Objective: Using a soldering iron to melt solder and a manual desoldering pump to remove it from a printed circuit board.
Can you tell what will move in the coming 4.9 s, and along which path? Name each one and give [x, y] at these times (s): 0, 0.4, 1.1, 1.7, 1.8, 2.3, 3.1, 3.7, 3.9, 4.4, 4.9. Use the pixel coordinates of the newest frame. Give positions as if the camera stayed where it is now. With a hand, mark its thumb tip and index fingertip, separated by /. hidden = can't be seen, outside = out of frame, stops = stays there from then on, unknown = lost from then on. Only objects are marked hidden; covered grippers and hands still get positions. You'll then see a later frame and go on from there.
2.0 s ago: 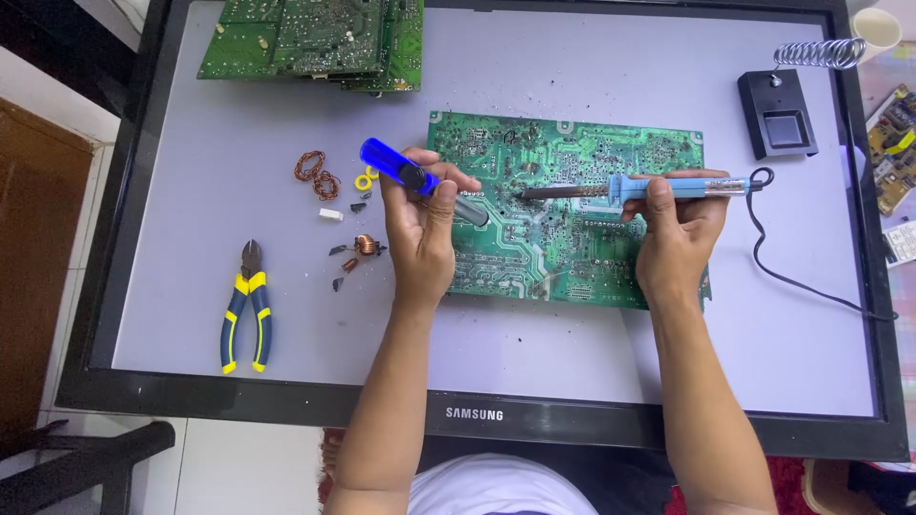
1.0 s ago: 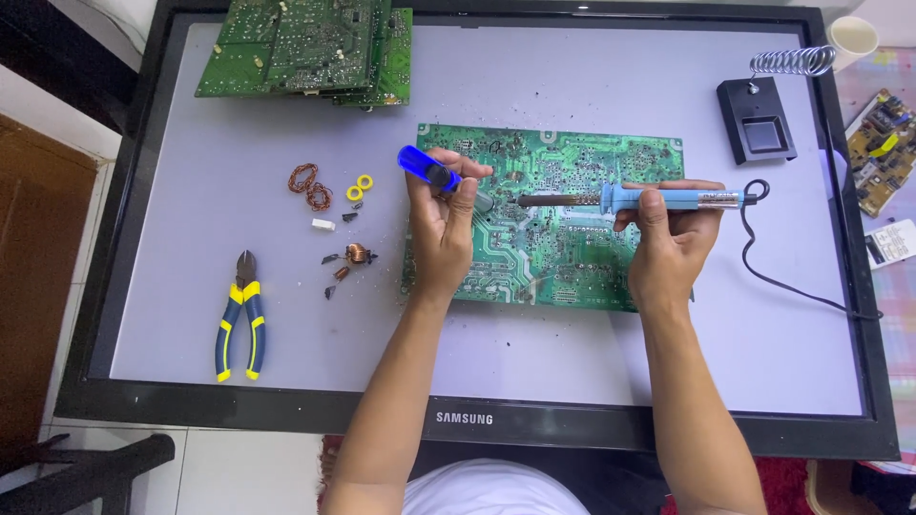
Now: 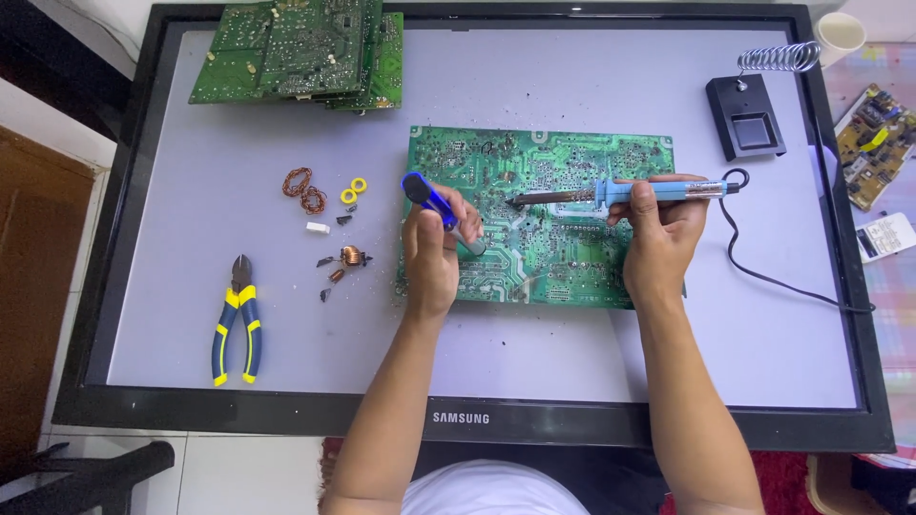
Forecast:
light blue soldering iron: [623, 193] [624, 192] [617, 192] [620, 194] [617, 193] [622, 193] [609, 165] [576, 106] [572, 103] [586, 115] [623, 158]
blue and silver desoldering pump: [447, 216] [436, 235] [448, 212] [432, 211] [431, 211] [423, 211] [423, 209] [416, 208] stops
left hand: [423, 212]/[465, 217] [381, 230]/[453, 255] [442, 202]/[473, 192] [431, 208]/[456, 194] [431, 208]/[454, 194] [431, 208]/[446, 193] [432, 205]/[442, 189] [426, 206]/[437, 191] [428, 208]/[438, 191] [425, 204]/[433, 189] [426, 203]/[430, 186]
right hand: [643, 181]/[656, 179] [645, 178]/[660, 177] [639, 179]/[653, 176] [641, 180]/[655, 180] [637, 181]/[650, 179] [646, 180]/[658, 179] [628, 142]/[643, 140] [578, 88]/[592, 73] [579, 95]/[582, 77] [585, 103]/[605, 88] [641, 137]/[652, 132]

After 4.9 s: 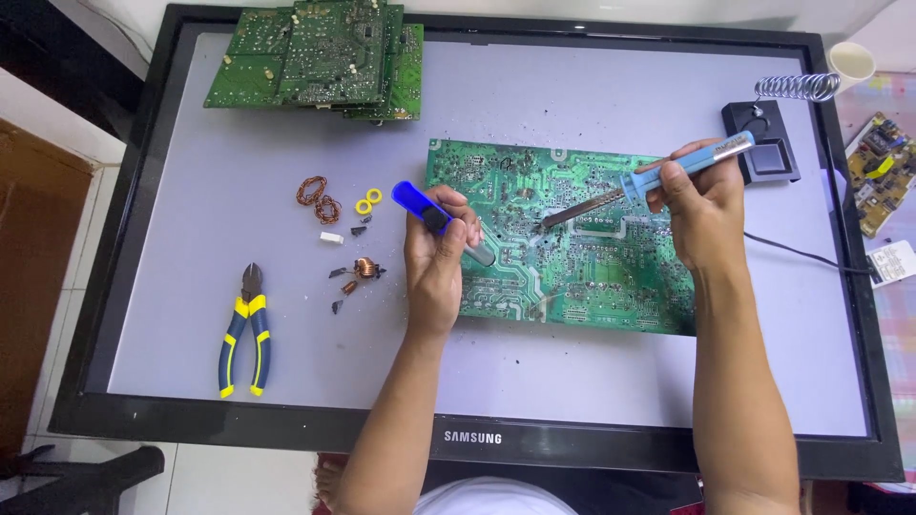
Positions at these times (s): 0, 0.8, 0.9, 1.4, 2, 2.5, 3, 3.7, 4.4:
light blue soldering iron: [648, 180] [643, 206] [643, 209] [659, 213] [671, 214] [648, 213] stops
blue and silver desoldering pump: [445, 225] [455, 224] [454, 221] [486, 185] [517, 183] [469, 221] [465, 257] [487, 233] [440, 219]
left hand: [457, 222]/[459, 204] [474, 222]/[470, 200] [474, 219]/[468, 199] [509, 180]/[500, 166] [539, 184]/[536, 176] [487, 214]/[487, 209] [404, 262]/[478, 278] [489, 228]/[514, 231] [461, 212]/[446, 195]
right hand: [668, 161]/[679, 156] [669, 196]/[680, 193] [665, 198]/[677, 195] [682, 203]/[694, 200] [698, 201]/[709, 198] [670, 205]/[682, 201] stops

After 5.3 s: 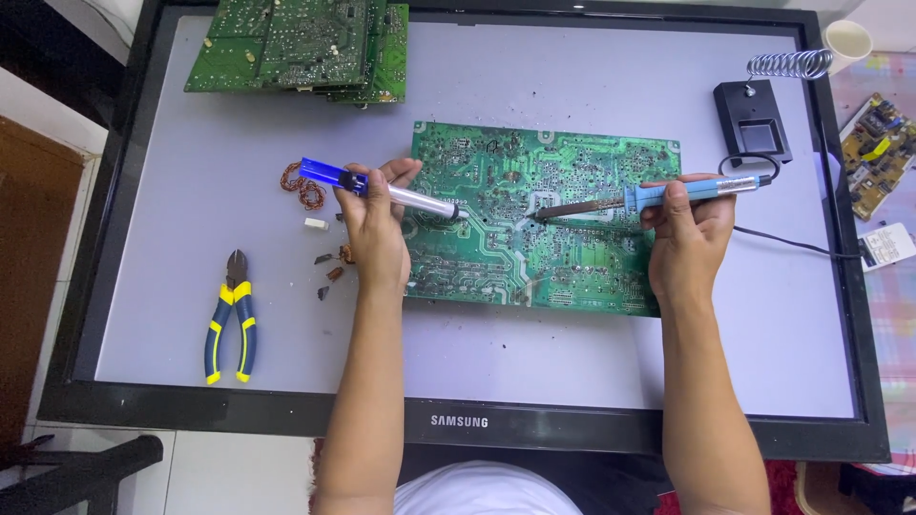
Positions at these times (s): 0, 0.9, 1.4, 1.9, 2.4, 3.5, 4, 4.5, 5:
light blue soldering iron: [648, 197] [647, 199] [646, 197] [639, 204] [625, 215] [643, 192] [672, 193] [651, 192] [643, 192]
blue and silver desoldering pump: [384, 190] [370, 194] [375, 194] [398, 190] [409, 172] [453, 173] [489, 170] [430, 186] [435, 221]
left hand: [371, 175]/[370, 174] [363, 179]/[358, 177] [366, 180]/[362, 173] [388, 174]/[381, 168] [404, 160]/[399, 149] [466, 165]/[460, 152] [509, 175]/[510, 163] [448, 180]/[445, 174] [383, 229]/[454, 235]
right hand: [675, 179]/[684, 179] [658, 181]/[690, 188] [657, 179]/[693, 182] [635, 191]/[676, 191] [606, 206]/[645, 206] [661, 173]/[684, 178] [692, 179]/[712, 184] [673, 176]/[687, 179] [656, 176]/[677, 176]

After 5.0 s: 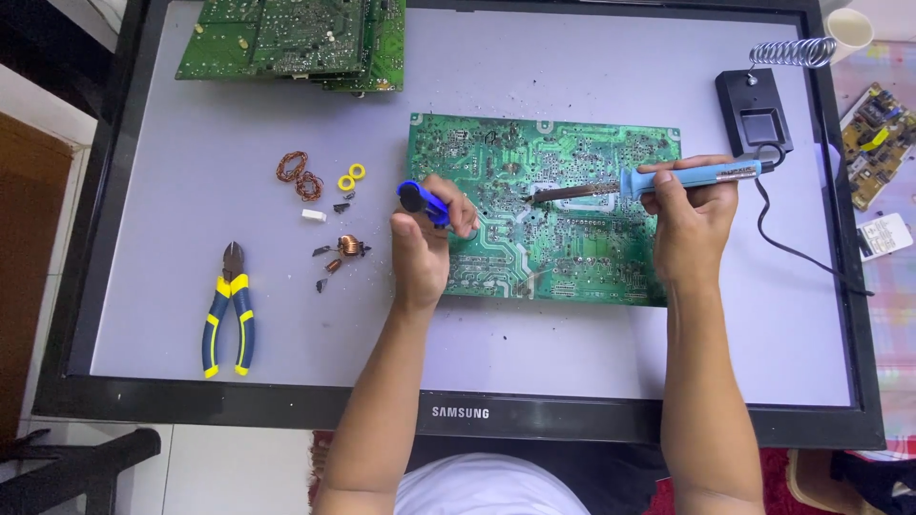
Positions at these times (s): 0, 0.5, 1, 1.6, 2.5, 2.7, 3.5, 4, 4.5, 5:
light blue soldering iron: [647, 182] [645, 190] [644, 196] [650, 195] [648, 187] [645, 177] [664, 176] [679, 186] [665, 211] [635, 199]
blue and silver desoldering pump: [438, 212] [439, 217] [437, 202] [427, 219] [433, 196] [406, 187] [377, 182] [383, 186] [362, 213] [397, 164]
large green circuit board: [542, 207] [542, 207] [542, 207] [542, 207] [542, 207] [542, 207] [541, 210] [541, 217] [529, 245] [533, 243]
left hand: [386, 220]/[457, 226] [407, 199]/[459, 237] [410, 189]/[459, 203] [371, 212]/[447, 233] [421, 187]/[453, 188] [413, 183]/[418, 170] [359, 163]/[360, 164] [365, 165]/[367, 171] [350, 193]/[348, 187] [406, 150]/[394, 135]
right hand: [660, 166]/[682, 165] [661, 190]/[682, 180] [670, 207]/[688, 194] [679, 195]/[695, 189] [668, 167]/[684, 169] [673, 159]/[684, 164] [696, 155]/[699, 164] [714, 167]/[717, 175] [699, 192]/[702, 196] [664, 177]/[667, 180]

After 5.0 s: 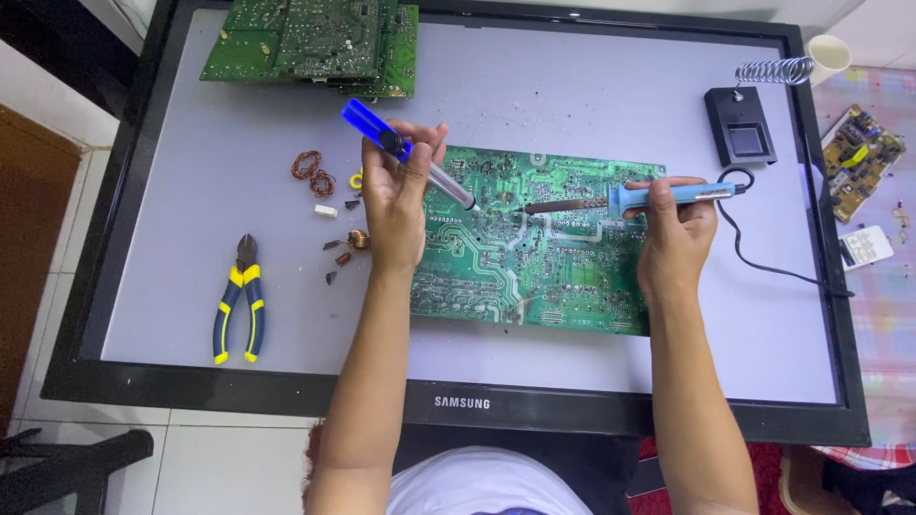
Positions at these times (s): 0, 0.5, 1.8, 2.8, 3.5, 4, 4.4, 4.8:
blue and silver desoldering pump: [412, 156] [407, 172] [418, 178] [420, 176] [424, 175] stops
left hand: [422, 142]/[411, 129] [411, 157]/[403, 148] [434, 171]/[417, 159] [438, 170]/[421, 160] stops
right hand: [657, 178]/[659, 181] [634, 165]/[652, 172] [647, 166]/[652, 179] stops

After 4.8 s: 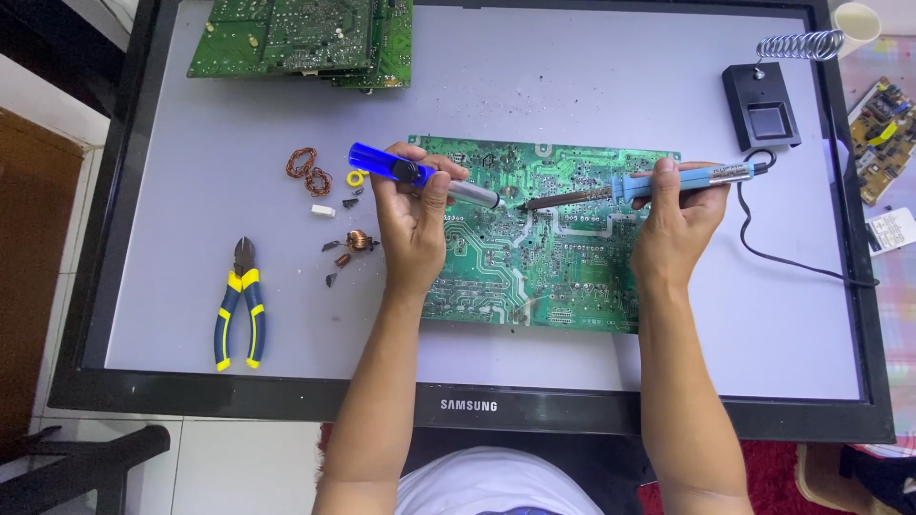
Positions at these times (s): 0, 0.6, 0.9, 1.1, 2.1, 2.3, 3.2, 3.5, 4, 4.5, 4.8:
light blue soldering iron: [640, 186] [638, 190] [652, 190] [657, 188] [660, 190] [647, 185] [663, 185] stops
blue and silver desoldering pump: [426, 176] [453, 179] [464, 183] [470, 182] [419, 204] [429, 212] [424, 186] [412, 177] [406, 177] [394, 178] [394, 178]
left hand: [440, 171]/[422, 157] [472, 178]/[452, 160] [486, 182]/[469, 164] [494, 184]/[478, 166] [351, 209]/[436, 217] [380, 200]/[444, 232] [445, 187]/[433, 163] [430, 175]/[413, 151] [420, 172]/[405, 155] [407, 171]/[392, 155] [410, 173]/[392, 156]
right hand: [667, 158]/[672, 168] [649, 161]/[664, 169] [680, 161]/[688, 170] [686, 159]/[695, 168] [685, 157]/[691, 167] [678, 156]/[686, 165] [693, 154]/[697, 164] [679, 153]/[690, 161] [684, 158]/[691, 171] [691, 157]/[690, 162] [694, 160]/[692, 163]

